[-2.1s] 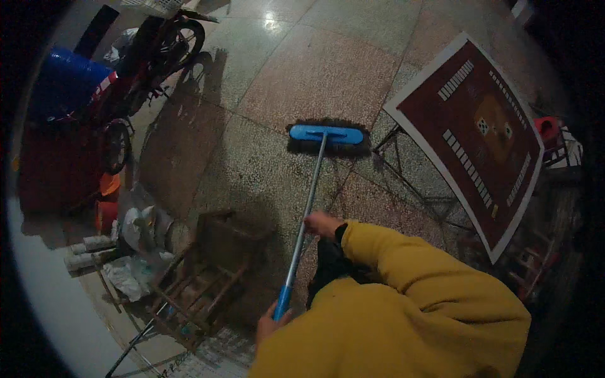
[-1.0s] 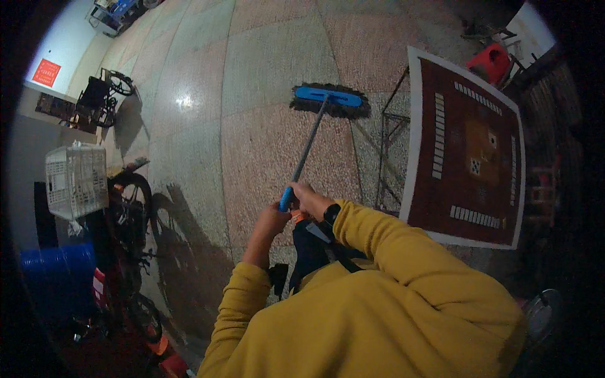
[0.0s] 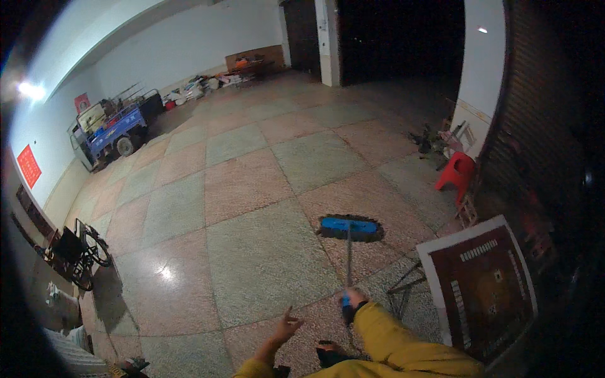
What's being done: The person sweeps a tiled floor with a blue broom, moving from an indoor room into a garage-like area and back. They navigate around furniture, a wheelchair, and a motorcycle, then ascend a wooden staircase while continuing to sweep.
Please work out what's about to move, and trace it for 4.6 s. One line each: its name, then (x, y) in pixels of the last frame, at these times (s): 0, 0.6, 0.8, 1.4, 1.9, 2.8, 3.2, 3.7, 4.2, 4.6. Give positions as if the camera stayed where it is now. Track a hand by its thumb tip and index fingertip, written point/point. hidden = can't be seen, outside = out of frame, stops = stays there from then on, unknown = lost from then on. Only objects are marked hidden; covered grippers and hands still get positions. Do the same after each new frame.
blue flat dust mop with metal handle: (350, 257) (339, 281) (312, 297) (193, 242) (160, 219) (132, 195) (125, 190) (119, 189) (103, 189) (101, 193)
left hand: (299, 322)/(289, 312) (204, 316)/(209, 320) (190, 314)/(196, 318) (178, 336)/(183, 339) (188, 336)/(193, 339) (130, 270)/(134, 275) (124, 251)/(127, 254) (104, 226)/(106, 228) (98, 217)/(99, 219) (91, 214)/(93, 216)
right hand: (344, 287)/(340, 292) (366, 326)/(368, 323) (365, 337)/(368, 333) (235, 255)/(239, 253) (180, 227)/(185, 226) (143, 201)/(146, 200) (138, 190)/(140, 190) (131, 184)/(133, 183) (113, 185)/(115, 184) (110, 182)/(111, 181)

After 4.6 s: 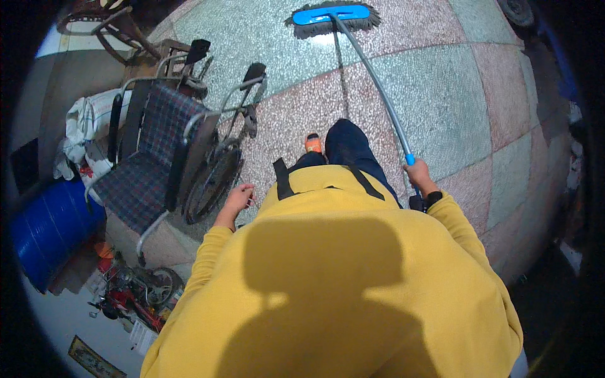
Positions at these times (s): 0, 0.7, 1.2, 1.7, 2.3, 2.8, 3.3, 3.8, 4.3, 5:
blue flat dust mop with metal handle: (374, 76) outside outside hidden hidden hidden hidden hidden hidden hidden
left hand: (250, 189)/(253, 186) (227, 48)/(232, 52) outside outside unknown
right hand: (405, 165)/(409, 168) outside outside outside unknown

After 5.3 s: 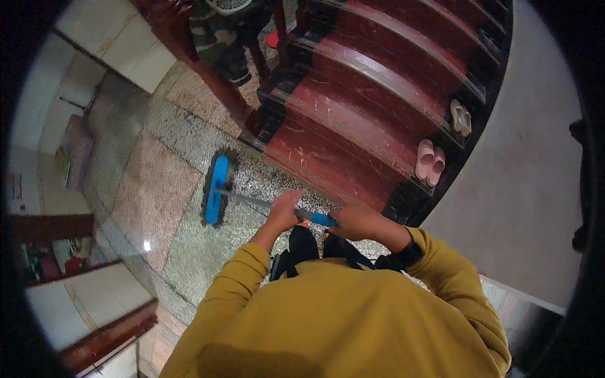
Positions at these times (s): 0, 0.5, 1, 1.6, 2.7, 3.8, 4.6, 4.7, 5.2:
blue flat dust mop with metal handle: (257, 202) (266, 152) (251, 141) (271, 91) (320, 34) hidden hidden hidden hidden
left hand: (303, 217)/(304, 195) (289, 154)/(283, 154) (260, 141)/(252, 146) (274, 81)/(266, 88) (306, 21)/(298, 26) unknown
right hand: (334, 229)/(338, 223) (363, 129)/(359, 116) (405, 256)/(406, 255) (417, 154)/(414, 154) (469, 128)/(468, 132) (514, 54)/(515, 58) unknown

